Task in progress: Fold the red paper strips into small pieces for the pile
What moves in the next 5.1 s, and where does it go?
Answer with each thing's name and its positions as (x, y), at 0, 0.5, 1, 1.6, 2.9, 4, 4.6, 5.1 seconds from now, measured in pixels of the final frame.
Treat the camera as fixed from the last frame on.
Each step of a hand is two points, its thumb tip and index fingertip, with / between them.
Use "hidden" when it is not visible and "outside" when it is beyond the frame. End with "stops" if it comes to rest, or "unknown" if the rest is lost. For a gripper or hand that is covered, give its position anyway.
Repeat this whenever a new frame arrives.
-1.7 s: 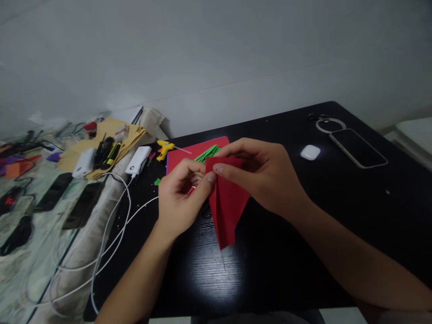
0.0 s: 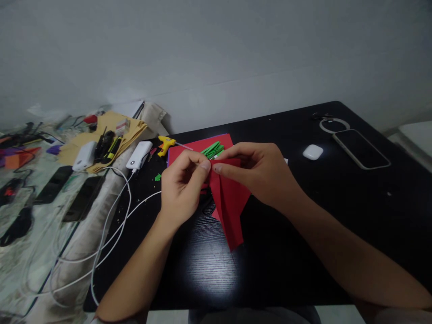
long folded red paper strip: (228, 202) (227, 204) (229, 197) (229, 187) (221, 178) (223, 184) (226, 185) (226, 186)
left hand: (211, 161)/(210, 169) (208, 159)/(206, 166) (212, 157)/(208, 165) (216, 158)/(213, 165) (219, 170)/(213, 179) (207, 176)/(203, 176) (209, 174)/(207, 173) (207, 170)/(204, 168)
right hand: (211, 169)/(214, 163) (213, 163)/(214, 166) (213, 172)/(214, 164) (216, 163)/(220, 159) (234, 143)/(239, 143) (237, 179)/(237, 180) (214, 178)/(220, 188) (211, 173)/(227, 187)

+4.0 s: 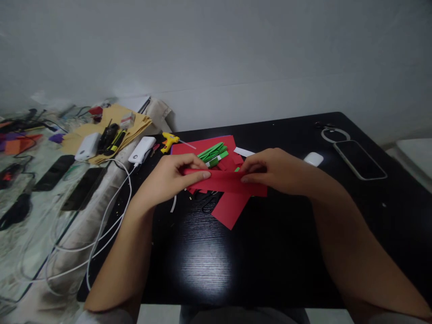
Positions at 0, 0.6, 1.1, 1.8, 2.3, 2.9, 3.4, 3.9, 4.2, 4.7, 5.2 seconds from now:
long folded red paper strip: (227, 183) (230, 184) (230, 185) (229, 186) (229, 187) (227, 189) (222, 191) (214, 197) (217, 197) stops
left hand: (211, 174)/(208, 174) (214, 172)/(211, 171) (213, 168)/(209, 166) (212, 168)/(210, 168) (213, 169)/(210, 169) (212, 155)/(201, 146) (219, 156)/(213, 155) (223, 167)/(221, 166) stops
right hand: (240, 180)/(240, 180) (219, 177)/(224, 187) (217, 171)/(230, 186) (215, 173)/(216, 181) (216, 173)/(220, 183) (218, 170)/(218, 178) (214, 169)/(218, 172) (217, 166)/(222, 166) (221, 160)/(223, 165) stops

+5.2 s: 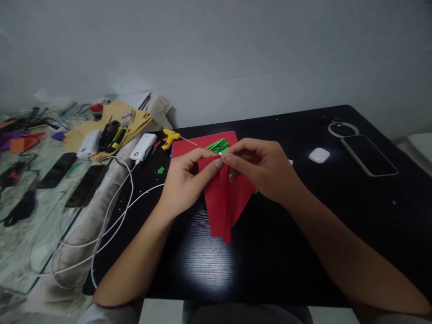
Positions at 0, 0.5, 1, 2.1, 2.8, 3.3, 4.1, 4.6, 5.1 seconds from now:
long folded red paper strip: (217, 197) (216, 200) (214, 202) (215, 203) (223, 201) (228, 198) (227, 192) (225, 189) (221, 183)
left hand: (223, 162)/(223, 160) (222, 161)/(223, 161) (223, 160)/(225, 159) (221, 157)/(220, 161) (217, 157)/(214, 163) (212, 151)/(210, 160) (207, 144)/(206, 153) (205, 144)/(203, 153) (196, 145)/(195, 152)
right hand: (220, 157)/(223, 163) (221, 156)/(223, 162) (222, 154)/(224, 163) (216, 155)/(224, 162) (215, 165)/(219, 171) (211, 166)/(213, 175) (215, 163)/(211, 171) (214, 164)/(211, 172) (213, 167)/(213, 174)

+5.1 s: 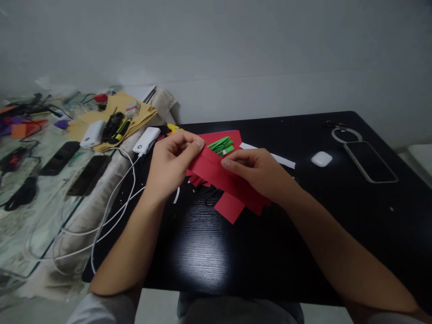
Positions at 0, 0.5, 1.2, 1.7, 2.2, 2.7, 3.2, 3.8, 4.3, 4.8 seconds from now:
long folded red paper strip: (227, 179) (229, 211) (231, 224) (230, 225) (228, 225) (227, 225) (225, 225) (223, 227) (224, 228) (226, 231)
left hand: (205, 141)/(202, 147) (217, 203)/(212, 206) (223, 216)/(222, 220) (225, 216)/(222, 220) (225, 216)/(221, 219) (223, 216)/(218, 220) (222, 216)/(214, 222) (219, 219)/(212, 224) (220, 221)/(213, 226) (223, 223)/(214, 228)
right hand: (220, 163)/(218, 170) (222, 204)/(226, 210) (226, 216)/(235, 222) (226, 216)/(231, 221) (226, 216)/(228, 220) (227, 217)/(232, 219) (227, 217)/(230, 219) (242, 219)/(247, 225) (252, 223)/(254, 228) (244, 229)/(245, 222)

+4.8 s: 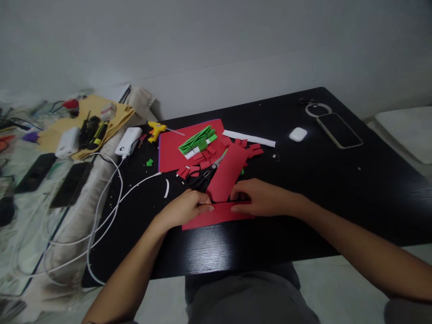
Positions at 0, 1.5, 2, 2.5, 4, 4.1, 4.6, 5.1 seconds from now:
left hand: (214, 207)/(206, 214) (207, 209)/(214, 206) (223, 226)/(219, 208) (228, 226)/(218, 203) (208, 230)/(196, 207) (207, 229)/(195, 207) (241, 232)/(234, 206) (217, 238)/(201, 208)
right hand: (234, 209)/(235, 204) (228, 204)/(224, 206) (231, 219)/(218, 208) (242, 215)/(236, 200) (237, 221)/(234, 199) (240, 220)/(236, 198) stops

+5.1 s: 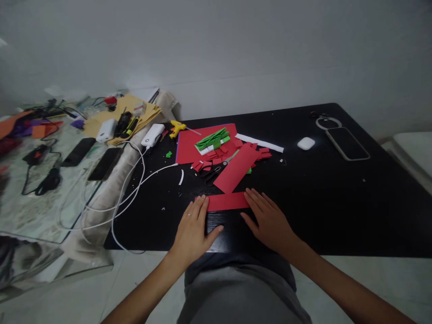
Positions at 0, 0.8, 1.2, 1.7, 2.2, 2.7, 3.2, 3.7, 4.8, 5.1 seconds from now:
long folded red paper strip: (226, 202) (226, 201) (226, 201) (227, 201) (226, 202) (220, 204) (226, 197) (234, 195) (233, 196) (226, 191)
left hand: (221, 226)/(209, 198) (216, 226)/(206, 198) (216, 225)/(205, 198) (215, 225)/(205, 199) (214, 225)/(203, 199) (207, 221)/(198, 198) (208, 177)/(205, 179) (216, 173)/(213, 172) (221, 179)/(219, 175) (216, 177)/(212, 171)
right hand: (244, 211)/(243, 194) (222, 219)/(222, 201) (243, 212)/(245, 194) (247, 210)/(248, 194) (247, 210)/(247, 194) (229, 203)/(224, 195) (223, 194)/(223, 193) (225, 184)/(223, 188) (223, 192)/(225, 196) (224, 190)/(224, 201)

